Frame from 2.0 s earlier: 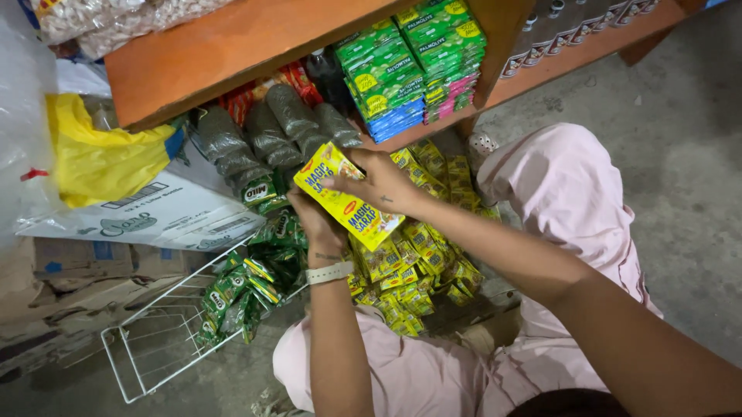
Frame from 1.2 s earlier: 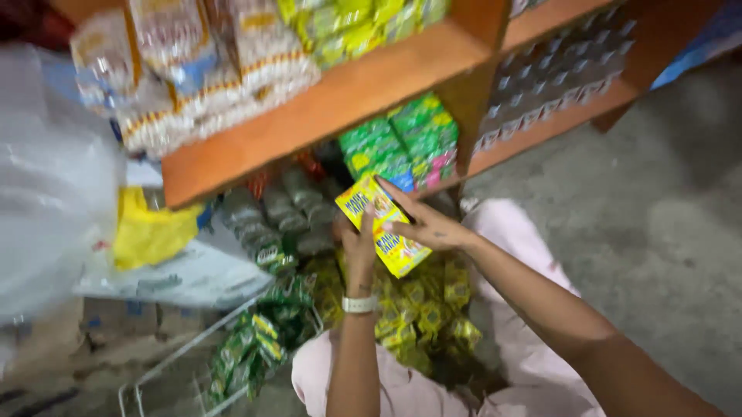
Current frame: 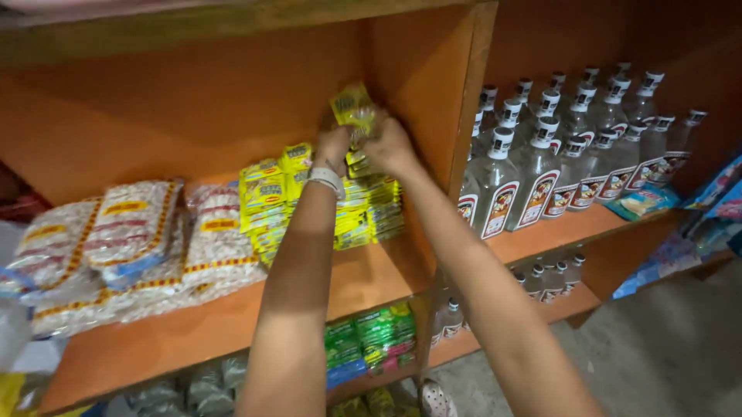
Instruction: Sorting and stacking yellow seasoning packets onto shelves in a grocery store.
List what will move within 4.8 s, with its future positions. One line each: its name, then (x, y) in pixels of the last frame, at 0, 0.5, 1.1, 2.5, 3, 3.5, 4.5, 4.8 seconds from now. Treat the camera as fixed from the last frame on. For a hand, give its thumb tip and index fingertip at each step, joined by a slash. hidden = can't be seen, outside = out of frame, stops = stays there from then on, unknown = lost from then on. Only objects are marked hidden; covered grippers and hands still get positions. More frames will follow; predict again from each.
yellow Magic Sarap sachet strip: (355, 114) (358, 136) (366, 135) hidden hidden hidden hidden hidden
left hand: (352, 120)/(354, 112) (330, 113)/(345, 118) (319, 109)/(334, 106) outside outside outside outside outside
right hand: (362, 140)/(363, 117) (375, 179)/(359, 156) (385, 173)/(370, 145) outside outside outside outside outside

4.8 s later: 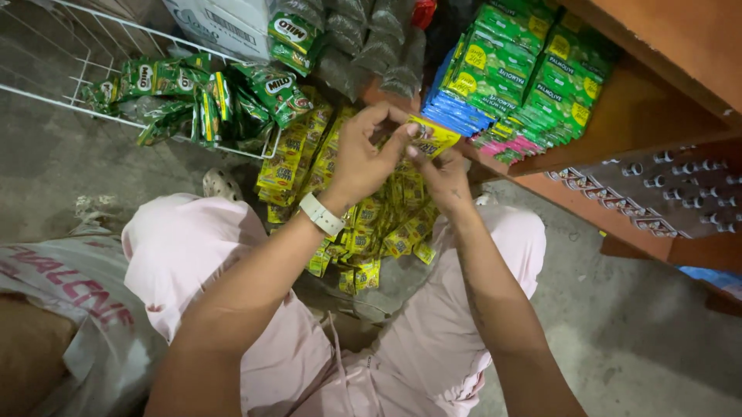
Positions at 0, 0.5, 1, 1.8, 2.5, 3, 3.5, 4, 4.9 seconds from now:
yellow Magic Sarap sachet strip: (430, 137) (464, 140) (512, 143) (433, 156) (409, 142) (412, 138) (483, 134) (538, 142) (422, 157)
left hand: (415, 129)/(412, 128) (415, 190)/(410, 154) (401, 184)/(390, 176) (378, 118)/(391, 116) (377, 111)/(399, 115) (382, 112)/(397, 119) (417, 174)/(421, 166) (386, 182)/(384, 175) (383, 125)/(396, 123)
right hand: (412, 150)/(411, 137) (495, 132)/(476, 112) (580, 131)/(548, 106) (477, 135)/(460, 128) (413, 137)/(422, 122) (417, 139)/(422, 118) (528, 120)/(514, 101) (581, 135)/(553, 118) (440, 139)/(437, 124)

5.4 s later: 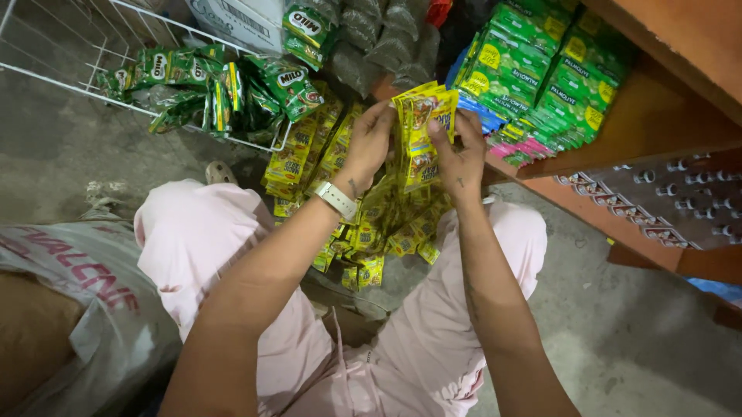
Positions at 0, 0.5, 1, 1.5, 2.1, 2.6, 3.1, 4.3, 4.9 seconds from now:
yellow Magic Sarap sachet strip: (423, 137) (447, 129) (525, 125) (528, 134) (423, 148) (425, 140) (412, 137) (680, 76) outside
left hand: (390, 109)/(403, 105) (402, 115)/(415, 116) (397, 173)/(392, 168) (379, 154)/(380, 157) (370, 108)/(404, 108) (421, 121)/(419, 111) (420, 133)/(407, 116) (674, 93)/outside (706, 142)/outside
right hand: (433, 123)/(437, 112) (481, 111)/(462, 103) (575, 116)/(550, 90) (574, 125)/(537, 112) (470, 119)/(451, 107) (448, 121)/(438, 114) (435, 125)/(426, 125) (682, 106)/outside outside

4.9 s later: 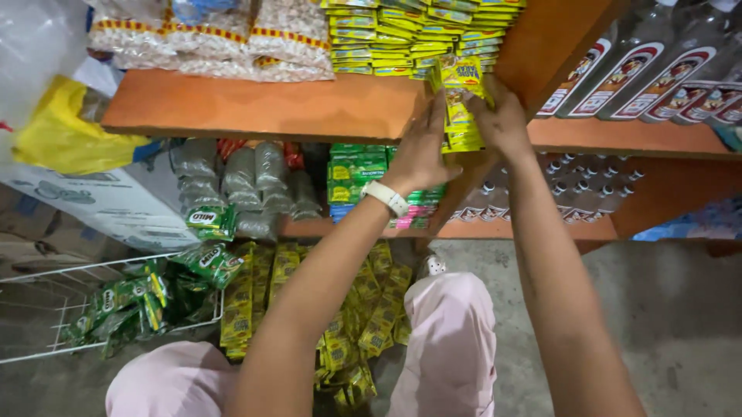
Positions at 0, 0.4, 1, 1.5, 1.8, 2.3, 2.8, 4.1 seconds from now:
yellow Magic Sarap sachet strip: (461, 104) (472, 102) (483, 101) (484, 126) (484, 126) hidden hidden hidden
yellow Magic Sarap sachet strip: hidden hidden hidden hidden hidden hidden (273, 309) (279, 284)
left hand: (461, 168)/(438, 87) (464, 160)/(447, 79) (476, 160)/(463, 69) (398, 190)/(410, 158) (292, 256)/(295, 234) (240, 319)/(235, 307) (224, 319)/(221, 304) (238, 297)/(224, 293)
right hand: (467, 96)/(469, 81) (470, 157)/(488, 109) (487, 150)/(504, 110) (404, 181)/(405, 169) (299, 244)/(300, 238) (266, 303)/(264, 303) (275, 301)/(279, 299) (282, 276)/(282, 267)

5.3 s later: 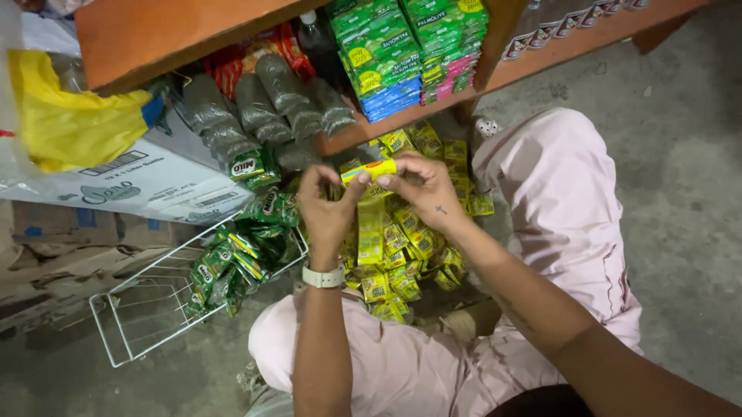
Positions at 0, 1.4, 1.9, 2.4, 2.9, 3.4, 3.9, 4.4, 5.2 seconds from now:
yellow Magic Sarap sachet strip: (369, 180) (390, 127) (418, 83) (388, 169) (353, 195) (333, 187) (347, 174) (390, 81) (387, 162)
left hand: (360, 175)/(342, 181) (386, 195)/(382, 185) (383, 188)/(389, 181) (316, 181)/(327, 171) (319, 188)/(335, 177) (311, 189)/(320, 174) (350, 186)/(332, 170) (378, 196)/(376, 184) (314, 182)/(324, 173)
right hand: (381, 183)/(379, 174) (400, 93)/(393, 69) (485, 20)/outside (428, 140)/(415, 116) (352, 187)/(352, 170) (335, 194)/(343, 167) (353, 186)/(348, 159) (387, 74)/(386, 40) (400, 161)/(392, 129)

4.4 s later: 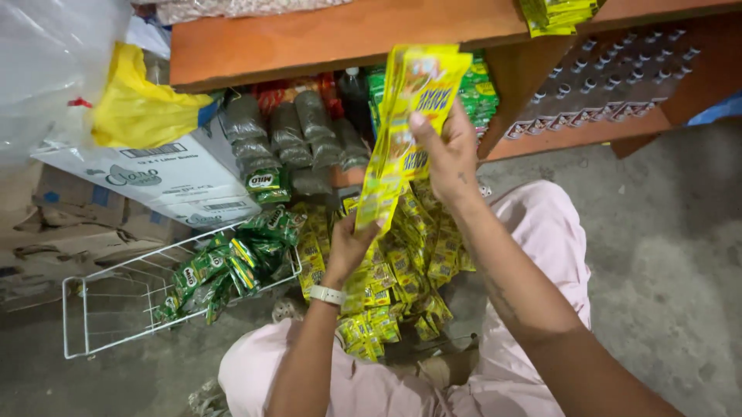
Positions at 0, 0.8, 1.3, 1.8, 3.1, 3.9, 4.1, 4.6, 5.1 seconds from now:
yellow Magic Sarap sachet strip: (412, 127) (395, 194) (350, 215) (330, 199) (390, 126) (364, 216) (359, 215) (351, 199) (437, 115)
left hand: (381, 223)/(381, 214) (326, 203)/(335, 197) (311, 199)/(331, 181) (320, 200)/(328, 190) (367, 217)/(368, 208) (314, 205)/(336, 185) (302, 195)/(334, 179) (335, 176)/(333, 173) (428, 101)/(387, 78)
right hand: (414, 119)/(416, 95) (410, 190)/(408, 164) (350, 218)/(348, 190) (346, 215)/(354, 176) (396, 103)/(401, 71) (366, 203)/(362, 179) (351, 206)/(349, 187) (357, 203)/(371, 157) (444, 156)/(459, 102)

